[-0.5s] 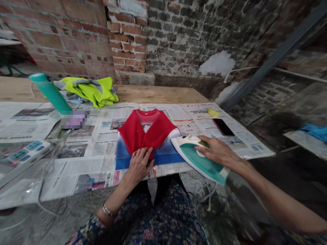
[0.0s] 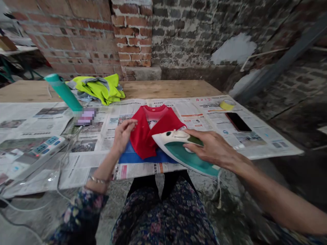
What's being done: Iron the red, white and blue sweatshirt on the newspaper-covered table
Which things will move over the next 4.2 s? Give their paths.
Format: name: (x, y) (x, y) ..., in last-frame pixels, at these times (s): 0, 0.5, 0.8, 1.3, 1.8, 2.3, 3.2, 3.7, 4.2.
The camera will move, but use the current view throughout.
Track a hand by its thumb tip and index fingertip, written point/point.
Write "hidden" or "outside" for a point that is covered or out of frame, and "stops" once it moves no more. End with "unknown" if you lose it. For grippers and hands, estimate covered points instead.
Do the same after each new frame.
teal and white iron: (186, 151) (157, 145) (161, 166) (191, 137) (180, 120) (205, 147) (180, 114) (153, 111) (173, 106)
left hand: (136, 124)/(139, 124) (159, 122)/(156, 123) (154, 136)/(154, 134) (156, 138)/(154, 133) (159, 141)/(155, 133) (158, 139)/(154, 132) (159, 142)/(153, 135) (161, 142)/(154, 137) (162, 144)/(156, 136)
right hand: (183, 145)/(177, 134) (149, 145)/(147, 141) (157, 166)/(153, 161) (183, 131)/(181, 124) (177, 112)/(178, 111) (199, 136)/(197, 131) (177, 107)/(178, 104) (151, 106)/(150, 101) (178, 101)/(180, 97)

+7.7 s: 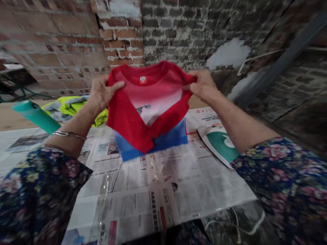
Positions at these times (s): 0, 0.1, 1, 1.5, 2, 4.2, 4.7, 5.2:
red, white and blue sweatshirt: (150, 109) (146, 80) (148, 167) (145, 177) (149, 177) (145, 174) stops
left hand: (124, 83)/(122, 84) (113, 58)/(110, 58) (117, 197)/(112, 183) (100, 215)/(119, 194) (103, 181)/(104, 169) (135, 144)/(133, 134) (200, 192)/(199, 170) (173, 210)/(169, 188)
right hand: (182, 89)/(179, 86) (191, 70)/(187, 66) (194, 169)/(182, 159) (199, 181)/(185, 175) (167, 147)/(168, 140) (179, 177)/(173, 164) unknown

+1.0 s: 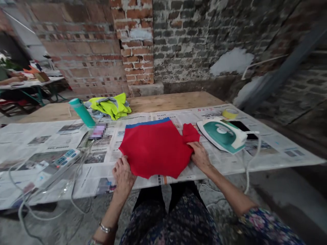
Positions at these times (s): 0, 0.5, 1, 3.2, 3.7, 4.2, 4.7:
teal and white iron: (222, 135) (222, 135) (222, 135) (222, 135) (215, 133) (208, 131) (172, 151)
red, white and blue sweatshirt: (155, 148) (152, 154) (155, 156) (152, 150) stops
left hand: (131, 168)/(127, 158) (120, 177)/(133, 164) (121, 155)/(121, 149) (145, 132)/(144, 125) (196, 169)/(196, 154) (173, 179)/(171, 164) (170, 187)/(173, 178)
right hand: (192, 153)/(182, 145) (195, 161)/(184, 157) (170, 135)/(171, 131) (177, 151)/(174, 144) unknown

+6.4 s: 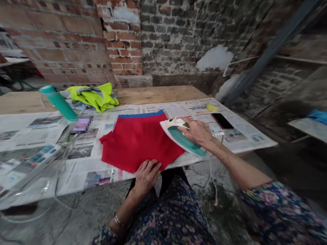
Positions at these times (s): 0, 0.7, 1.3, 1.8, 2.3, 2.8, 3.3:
teal and white iron: (184, 136) (124, 140) (153, 130) (171, 123) (135, 151) (175, 158) (207, 143)
left hand: (157, 169)/(160, 164) (162, 175)/(165, 165) (164, 176)/(166, 165) (157, 178)/(159, 170) (89, 129)/(104, 135) (127, 154)/(125, 145) (127, 153)/(124, 144)
right hand: (178, 128)/(178, 121) (117, 136)/(119, 130) unknown

